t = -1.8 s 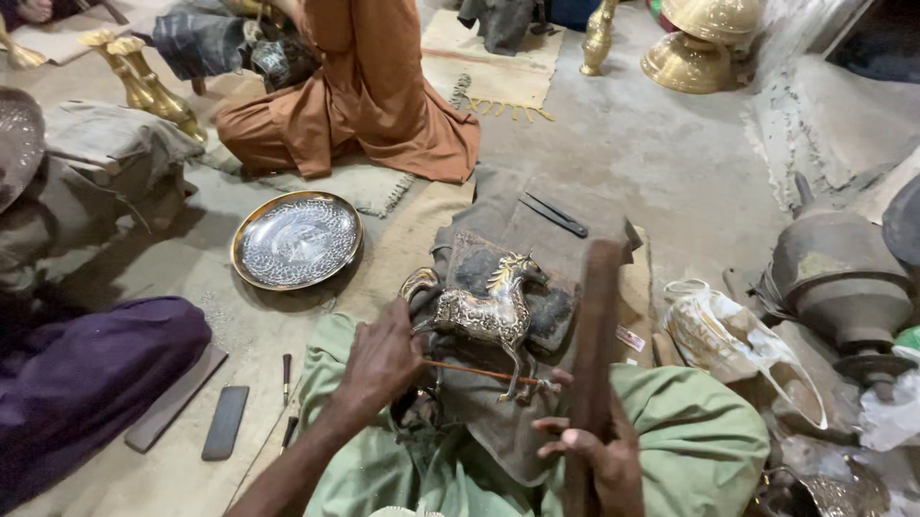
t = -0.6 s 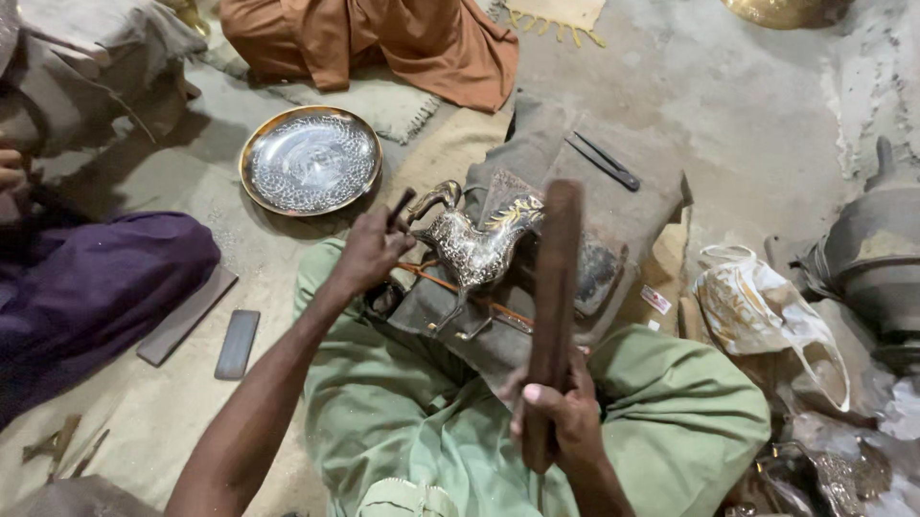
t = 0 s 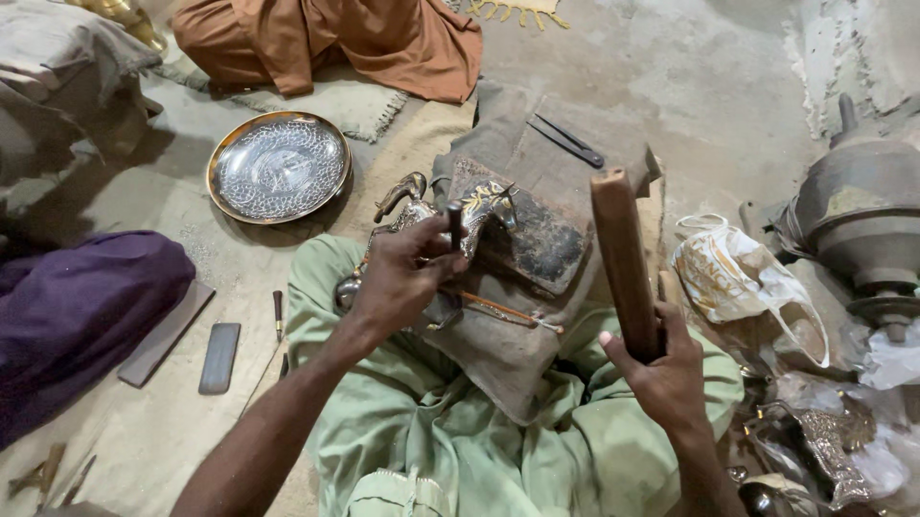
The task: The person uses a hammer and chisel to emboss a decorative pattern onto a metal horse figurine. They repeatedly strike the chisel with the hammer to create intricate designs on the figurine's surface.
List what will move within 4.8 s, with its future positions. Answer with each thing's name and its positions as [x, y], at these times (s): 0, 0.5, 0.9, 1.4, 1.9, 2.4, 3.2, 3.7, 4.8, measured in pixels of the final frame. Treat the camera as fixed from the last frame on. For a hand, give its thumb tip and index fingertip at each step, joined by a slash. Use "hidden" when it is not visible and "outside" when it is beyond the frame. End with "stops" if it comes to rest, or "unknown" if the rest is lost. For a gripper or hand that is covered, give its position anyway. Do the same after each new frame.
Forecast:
wooden stick hammer: [627, 273] [596, 281] [579, 278] [597, 282] [560, 274] [564, 270] [599, 253] [568, 262] [574, 264]
small dark chisel: [456, 233] [500, 231] [500, 233] [493, 232] hidden hidden [490, 235] hidden hidden
left hand: [461, 262]/[464, 229] [478, 254]/[512, 215] [468, 257]/[503, 218] [466, 251]/[497, 216] [462, 255]/[493, 219] [463, 255]/[493, 215] [458, 257]/[493, 218] [463, 257]/[491, 218] [457, 259]/[496, 226]
right hand: [608, 337]/[642, 315] [600, 327]/[627, 285] [597, 324]/[612, 281] [588, 321]/[621, 282] [593, 325]/[599, 282] [602, 302]/[608, 276] [594, 297]/[609, 276] [609, 300]/[616, 283] [621, 301]/[625, 271]

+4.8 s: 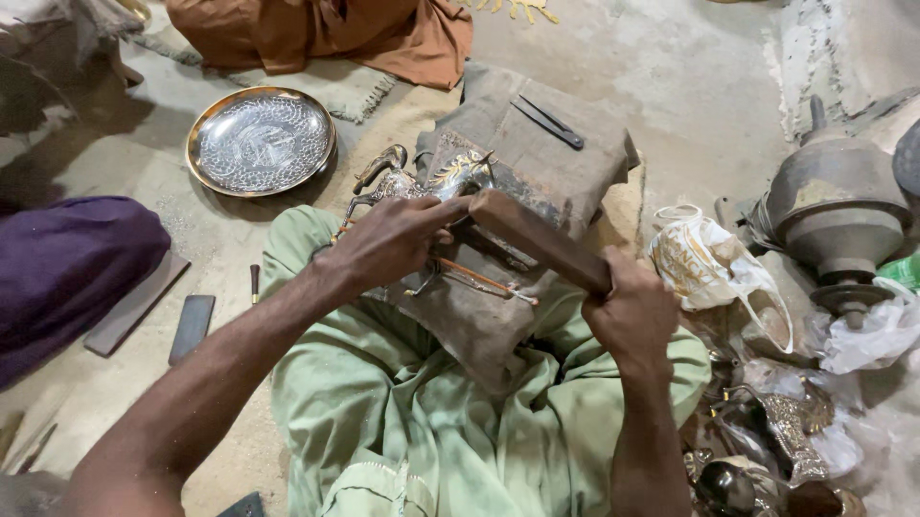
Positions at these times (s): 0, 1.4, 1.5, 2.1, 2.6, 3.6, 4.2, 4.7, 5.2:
wooden stick hammer: [553, 248] [600, 248] [616, 238] [588, 253] [628, 248] [563, 226] [585, 145] [559, 144] [577, 116]
engraved metal horse figurine: [423, 198] [427, 198] [428, 198] [428, 198] [431, 197] [431, 199] [437, 206] [443, 209] [449, 212]
small dark chisel: hidden [473, 220] [473, 221] [472, 222] [472, 219] [454, 223] [449, 206] [442, 202] [435, 198]
left hand: [436, 236]/[476, 203] [432, 242]/[478, 208] [434, 242]/[480, 208] [436, 238]/[482, 201] [426, 237]/[475, 206] [431, 233]/[468, 200] [445, 229]/[451, 177] [447, 231]/[438, 174] [445, 229]/[429, 176]
right hand: [598, 286]/[602, 256] [596, 275]/[604, 254] [590, 275]/[607, 253] [583, 273]/[602, 257] [593, 270]/[611, 258] [611, 253]/[616, 226] [608, 202]/[610, 171] [634, 175]/[604, 145] [608, 130]/[587, 112]

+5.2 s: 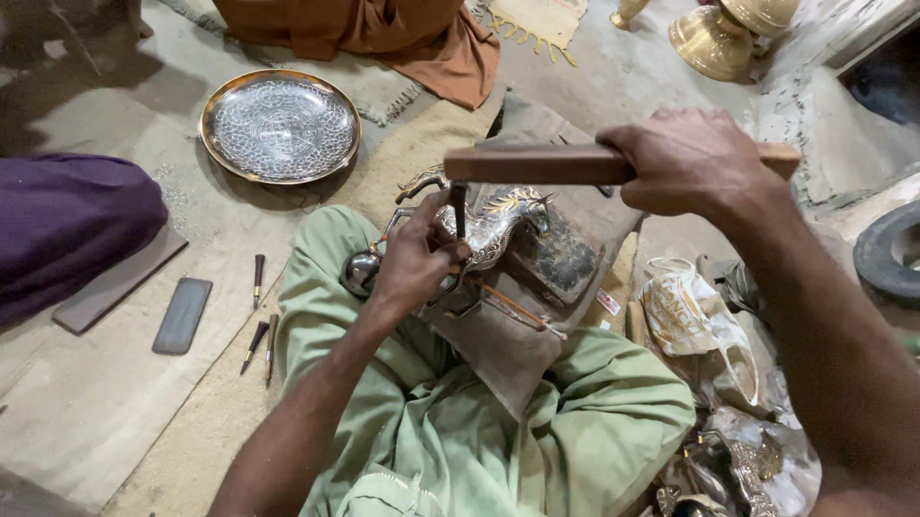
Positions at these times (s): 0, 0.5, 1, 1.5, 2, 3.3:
wooden stick hammer: [611, 164] [581, 138] [558, 120] [558, 139] [564, 168] [575, 163]
right hand: [640, 183]/[620, 162] [626, 159]/[593, 134] [611, 164]/[588, 126] [617, 182]/[584, 151] [629, 185]/[595, 172] [607, 185]/[574, 152]

